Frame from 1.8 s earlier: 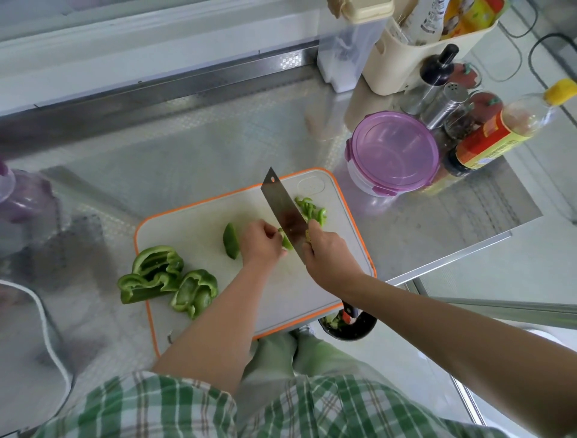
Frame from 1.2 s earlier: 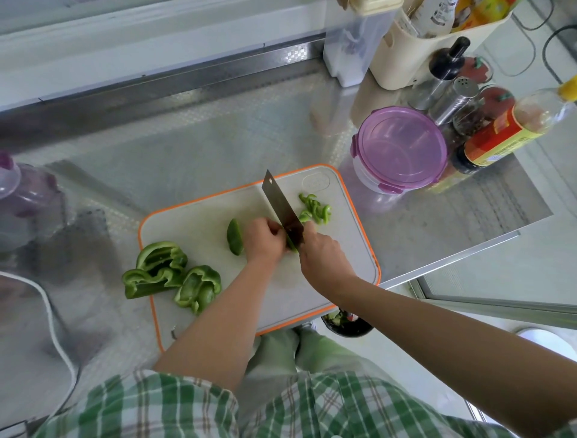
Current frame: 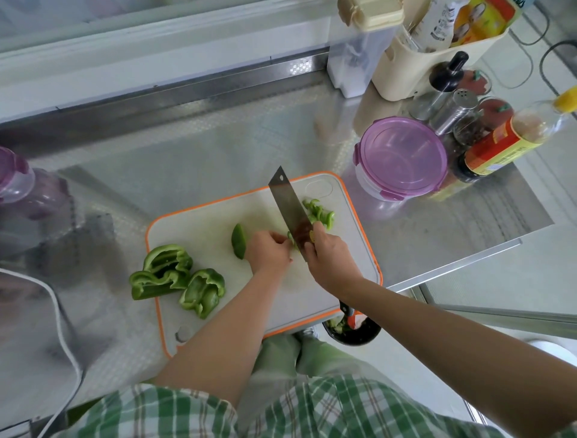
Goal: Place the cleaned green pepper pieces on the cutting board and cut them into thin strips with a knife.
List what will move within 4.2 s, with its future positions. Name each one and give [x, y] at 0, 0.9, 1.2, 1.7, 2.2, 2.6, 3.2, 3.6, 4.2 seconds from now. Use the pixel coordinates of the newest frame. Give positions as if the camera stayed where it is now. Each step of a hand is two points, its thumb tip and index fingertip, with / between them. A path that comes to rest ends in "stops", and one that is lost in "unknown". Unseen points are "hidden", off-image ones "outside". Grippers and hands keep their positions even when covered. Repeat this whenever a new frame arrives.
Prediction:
cleaver with black handle: [292, 208] [281, 215] [279, 214] [276, 213] [287, 195] [305, 206] [306, 210] [314, 201] [293, 222]
dark green pepper wedge: [239, 240] [239, 240] [239, 240] [239, 240] [239, 240] [241, 231] [260, 239] [269, 235] [274, 240]
pile of green pepper strips: [319, 213] [319, 213] [319, 213] [319, 213] [319, 213] [325, 208] stops
left hand: [288, 238]/[288, 243] [288, 236]/[287, 242] [288, 236]/[289, 240] [286, 236]/[290, 243] [276, 231]/[280, 242] [242, 231]/[230, 222] [275, 248]/[250, 231] [269, 247]/[267, 230] [273, 253]/[266, 247]
right hand: [312, 241]/[315, 241] [314, 245]/[312, 242] [316, 240]/[314, 238] [308, 239]/[308, 238] [311, 223]/[312, 216] [325, 235]/[328, 233] [330, 237]/[331, 237] [332, 230]/[334, 229] [316, 247]/[320, 250]

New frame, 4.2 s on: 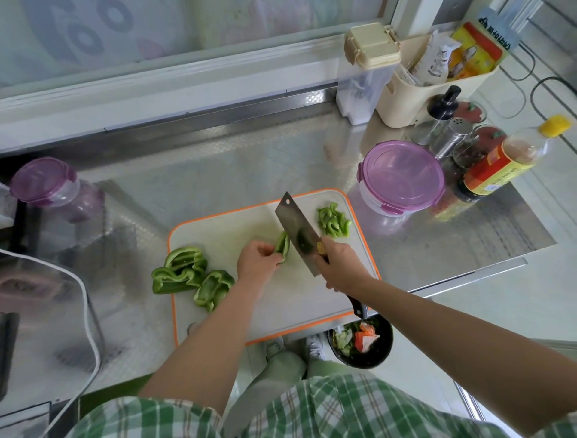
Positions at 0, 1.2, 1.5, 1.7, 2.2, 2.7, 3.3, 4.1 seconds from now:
cleaver with black handle: [299, 230] [281, 227] [274, 231] [270, 231] [288, 205] [311, 221] [297, 219] [282, 224]
dark green pepper wedge: [282, 247] [280, 246] [278, 247] [276, 247] [270, 250] hidden hidden hidden
small green pepper slice: hidden hidden hidden hidden [282, 237] [292, 241] stops
left hand: [281, 259]/[275, 252] [285, 251]/[280, 247] [286, 254]/[282, 249] [288, 255]/[283, 253] [263, 243]/[255, 242] [285, 238]/[281, 234] [291, 241]/[293, 257] [292, 239]/[294, 253]
right hand: [320, 254]/[323, 256] [307, 253]/[311, 254] [309, 259]/[301, 253] [305, 257]/[296, 252] [307, 234]/[310, 233] [328, 245]/[331, 246] [318, 245]/[321, 245] [319, 256]/[308, 248]

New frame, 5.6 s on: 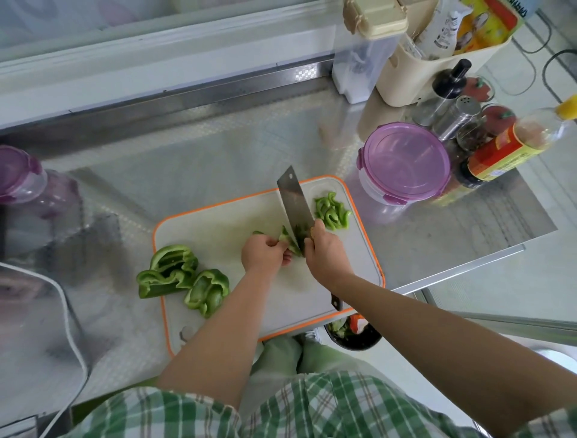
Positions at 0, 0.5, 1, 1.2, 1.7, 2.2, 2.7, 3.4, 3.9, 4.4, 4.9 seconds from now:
cleaver with black handle: [297, 206] [285, 215] [276, 212] [293, 205] [286, 216] [280, 216] [293, 200] [278, 213] [285, 206] [284, 216] [301, 197]
left hand: [287, 241]/[289, 251] [288, 244]/[286, 254] [285, 243]/[285, 253] [284, 243]/[287, 252] [283, 240]/[285, 252] [285, 246]/[275, 246] [283, 243]/[284, 251] stops
right hand: [312, 239]/[313, 237] [311, 244]/[313, 244] [309, 245]/[301, 231] [310, 238]/[312, 233] [311, 246]/[314, 243] [312, 244]/[307, 235] [310, 232]/[312, 231] [310, 242]/[306, 235] [304, 238]/[309, 233] [314, 247]/[310, 239] [317, 228]/[321, 228]

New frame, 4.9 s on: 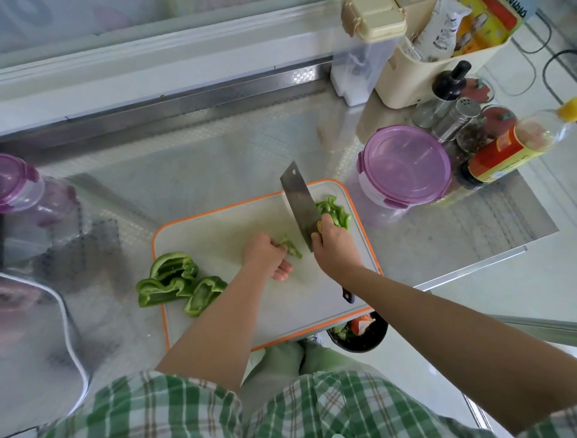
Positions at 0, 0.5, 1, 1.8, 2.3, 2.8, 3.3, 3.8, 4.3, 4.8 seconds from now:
cleaver with black handle: [301, 202] [285, 219] [279, 221] [277, 220] [288, 206] [276, 223] [291, 204] [277, 222] [275, 224] [282, 214]
right hand: [317, 233]/[322, 233] [313, 247]/[317, 246] [310, 251]/[310, 249] [312, 247]/[309, 243] [308, 238]/[313, 238] [309, 249]/[310, 246] [309, 236]/[314, 236] [305, 248]/[310, 244] [308, 250]/[308, 248] [308, 242]/[313, 241]

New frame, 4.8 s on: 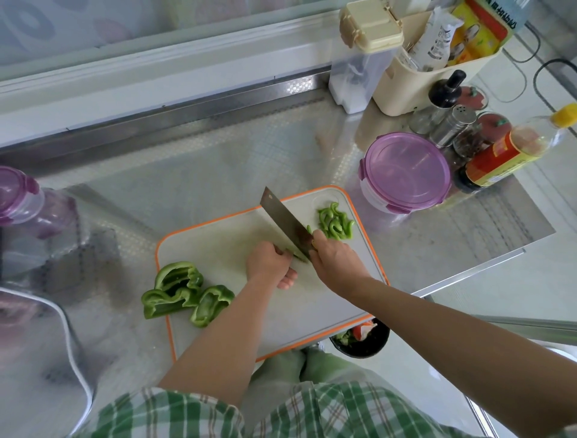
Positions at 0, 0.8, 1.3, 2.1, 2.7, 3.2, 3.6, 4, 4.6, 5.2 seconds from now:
cleaver with black handle: [287, 221] [285, 226] [284, 227] [280, 222] [300, 227] [286, 231] [277, 235] [288, 220] [279, 233] [288, 217]
dark green pepper wedge: hidden hidden hidden hidden [271, 255] [284, 257] stops
left hand: [288, 252]/[288, 263] [289, 246]/[289, 262] [287, 248]/[287, 262] [280, 247]/[280, 265] [270, 255]/[254, 247] [284, 255]/[273, 255] [288, 258]/[277, 259] stops
right hand: [313, 249]/[318, 248] [312, 252]/[318, 251] [312, 252]/[315, 253] [303, 253]/[310, 252] [322, 254]/[326, 252] [309, 259]/[317, 260] [317, 266]/[308, 261] [308, 250]/[310, 249] [310, 259]/[310, 262] [310, 247]/[312, 246]

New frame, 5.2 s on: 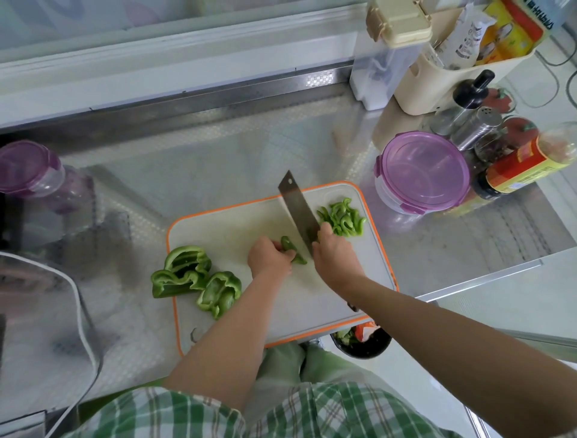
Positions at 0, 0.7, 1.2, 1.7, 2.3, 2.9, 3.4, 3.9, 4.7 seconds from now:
cleaver with black handle: [299, 209] [290, 223] [286, 223] [288, 228] [293, 216] [277, 224] [292, 216] [286, 225] [280, 219]
right hand: [319, 241]/[321, 240] [319, 255]/[316, 252] [313, 251]/[316, 253] [322, 262]/[317, 260] [313, 249]/[319, 249] [312, 258]/[305, 252] [313, 248]/[317, 247] [309, 257]/[312, 252] [307, 248]/[308, 244]

